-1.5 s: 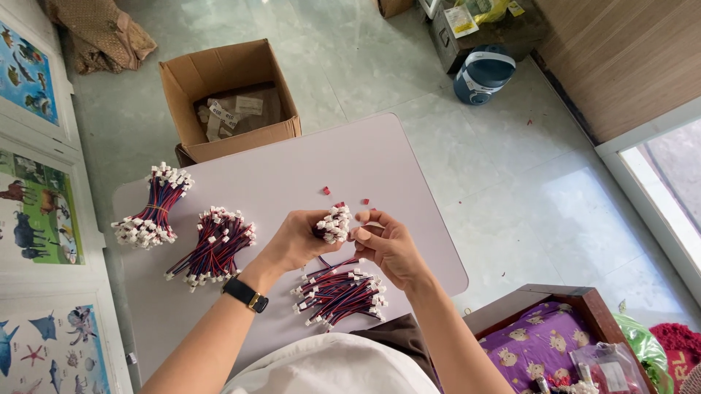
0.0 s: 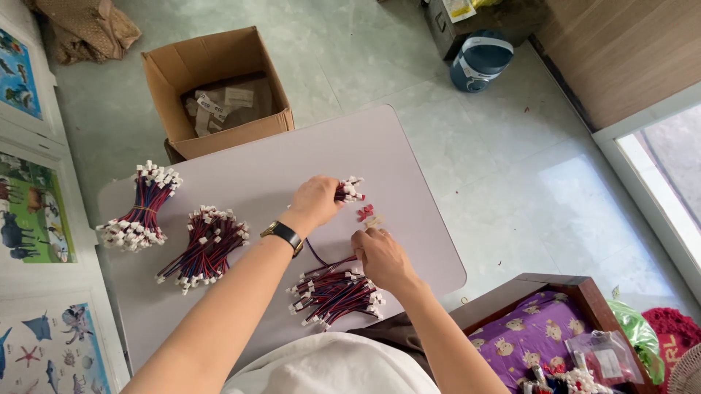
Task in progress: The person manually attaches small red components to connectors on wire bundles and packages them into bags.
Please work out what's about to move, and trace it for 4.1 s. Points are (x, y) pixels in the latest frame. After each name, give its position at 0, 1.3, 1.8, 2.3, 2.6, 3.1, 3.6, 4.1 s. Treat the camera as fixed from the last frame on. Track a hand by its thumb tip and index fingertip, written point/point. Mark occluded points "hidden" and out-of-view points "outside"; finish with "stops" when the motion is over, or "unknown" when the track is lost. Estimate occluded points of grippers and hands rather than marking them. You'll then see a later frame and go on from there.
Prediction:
bundle of red and blue wires with white connectors: (342, 193) (323, 205) (325, 213) (326, 220) (323, 217) (321, 215) (323, 221) (314, 206)
single red and blue connector wire: (340, 263) (339, 228) (343, 223) hidden hidden hidden hidden hidden
left hand: (341, 200)/(335, 191) (336, 211)/(343, 205) (341, 223)/(343, 215) (340, 225)/(342, 217) (341, 227)/(346, 218) (340, 224)/(343, 215) (332, 225)/(337, 215) (333, 217)/(337, 208)
right hand: (365, 252)/(356, 246) (357, 221)/(352, 219) (355, 217)/(354, 212) (353, 215)/(350, 219) (352, 216)/(351, 221) (352, 215)/(344, 220) (347, 215)/(344, 217) (341, 215)/(335, 218)

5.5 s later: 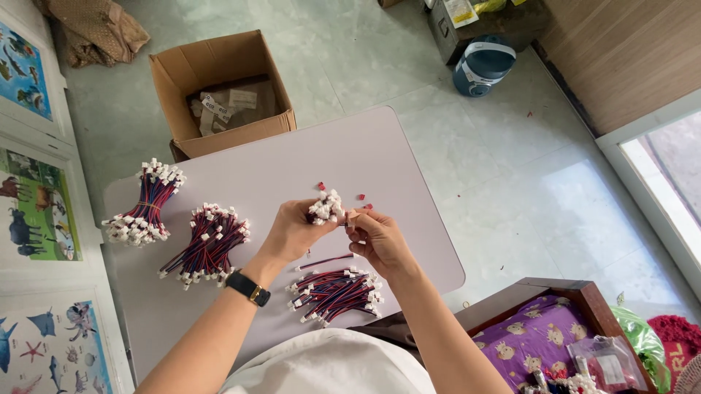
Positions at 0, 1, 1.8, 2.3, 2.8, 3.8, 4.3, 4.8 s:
single red and blue connector wire: (326, 260) (326, 260) (322, 264) (327, 247) (330, 227) (332, 228) (330, 226) hidden
left hand: (339, 219)/(339, 215) (333, 226)/(336, 215) (327, 209)/(317, 198) (330, 213)/(328, 220) (335, 216)/(336, 212) (330, 231)/(331, 227) (331, 228)/(333, 221) (319, 227)/(329, 216)
right hand: (352, 215)/(350, 221) (351, 210)/(348, 220) (358, 252)/(355, 247) (348, 242)/(349, 237) (349, 216)/(341, 224) (347, 225)/(352, 222) (345, 220)/(338, 226) (342, 216)/(334, 218)

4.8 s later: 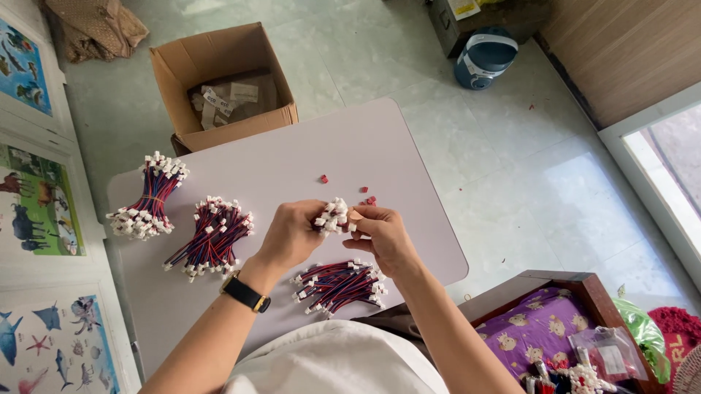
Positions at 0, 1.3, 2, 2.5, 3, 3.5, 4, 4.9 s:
bundle of red and blue wires with white connectors: (331, 218) (326, 197) (321, 211) (321, 215) (321, 212) (317, 213) (321, 214) (335, 189)
left hand: (325, 223)/(336, 213) (346, 207)/(349, 205) (336, 225)/(329, 221) (332, 225)/(335, 216) (337, 222)/(342, 212) (337, 220)/(340, 214) (334, 222)/(335, 215) (331, 195)/(327, 188)
right hand: (349, 213)/(340, 215) (349, 217)/(342, 220) (355, 222)/(348, 221) (348, 219)/(341, 226) (354, 216)/(347, 222) (352, 215)/(345, 223) (347, 212)/(341, 218) (343, 254)/(338, 248)

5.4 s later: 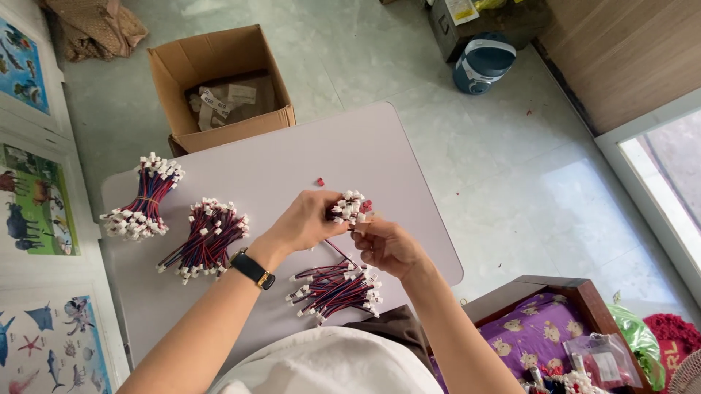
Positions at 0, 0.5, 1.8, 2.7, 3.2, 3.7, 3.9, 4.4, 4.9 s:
bundle of red and blue wires with white connectors: (345, 209) (329, 208) (325, 223) (338, 193) (332, 203) (329, 205) (328, 204) (327, 200) (327, 207)
single red and blue connector wire: (337, 251) (337, 251) (347, 245) (334, 228) (345, 219) (343, 221) (345, 218) hidden hidden
left hand: (348, 224)/(349, 211) (341, 222)/(340, 220) (324, 226)/(330, 217) (350, 207)/(347, 195) (344, 218)/(346, 211) (335, 219)/(336, 212) (344, 220)/(345, 213) (345, 211)/(347, 206) (337, 215)/(343, 205)
right hand: (360, 224)/(362, 225) (358, 218)/(359, 210) (346, 230)/(342, 237) (357, 214)/(349, 219) (356, 214)/(350, 218) (357, 213)/(351, 219) (357, 210)/(351, 218) stops

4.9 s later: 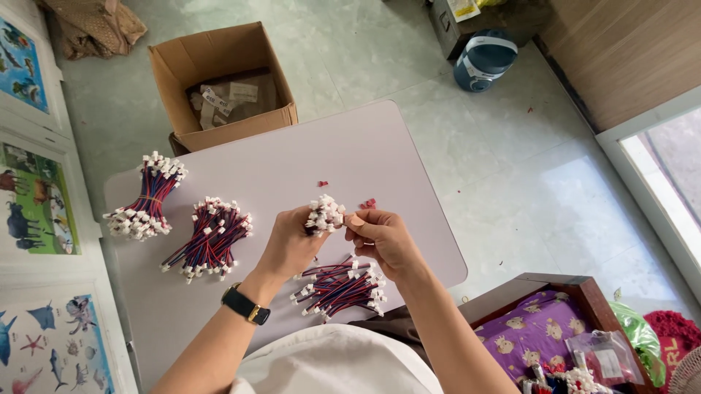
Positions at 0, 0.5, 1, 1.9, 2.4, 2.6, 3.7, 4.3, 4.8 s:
bundle of red and blue wires with white connectors: (323, 217) (324, 215) (287, 196) (345, 219) (327, 207) (326, 208) (326, 173) (336, 194) (331, 206)
single red and blue connector wire: hidden hidden hidden hidden hidden hidden (354, 270) (345, 224) (348, 219)
left hand: (332, 224)/(338, 214) (340, 221)/(341, 214) (307, 194)/(298, 196) (345, 226)/(343, 216) (341, 222)/(336, 221) (342, 222)/(335, 221) (327, 187)/(319, 178) (348, 207)/(344, 204) (345, 220)/(341, 218)
right hand: (351, 215)/(345, 223) (351, 213)/(350, 219) (350, 278)/(355, 265) (361, 220)/(359, 223) (354, 220)/(352, 213) (354, 220)/(346, 225) (372, 267)/(367, 262) (363, 222)/(357, 222) (357, 214)/(349, 223)

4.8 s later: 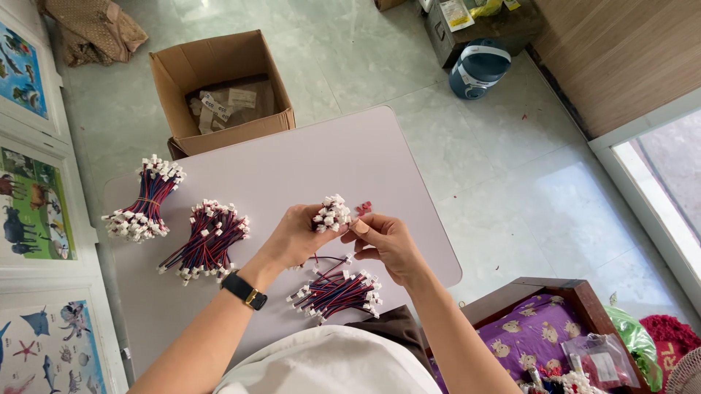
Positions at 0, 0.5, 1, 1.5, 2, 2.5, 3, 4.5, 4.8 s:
bundle of red and blue wires with white connectors: (330, 216) (332, 222) (234, 209) (205, 232) stops
single red and blue connector wire: (326, 258) (326, 258) (326, 258) (321, 267) (329, 267) (324, 266) (326, 251) (335, 218) (335, 226)
small red plastic clips: (364, 208) (364, 208) (364, 208) (364, 208) (333, 222) (332, 222) (332, 222) hidden hidden
left hand: (343, 228)/(340, 226) (340, 230)/(346, 221) (249, 216)/(236, 208) (306, 202)/(317, 195) (325, 211)/(329, 211) (323, 216)/(324, 216) (322, 217)/(319, 215) (348, 225)/(351, 215) (345, 230)/(354, 226)
right hand: (356, 222)/(347, 231) (358, 223)/(349, 228) (362, 249)/(362, 247) (352, 266)/(359, 264) (358, 258)/(358, 255) (355, 255)/(349, 246) (353, 245)/(350, 248) (361, 218)/(355, 221) (357, 225)/(350, 234)

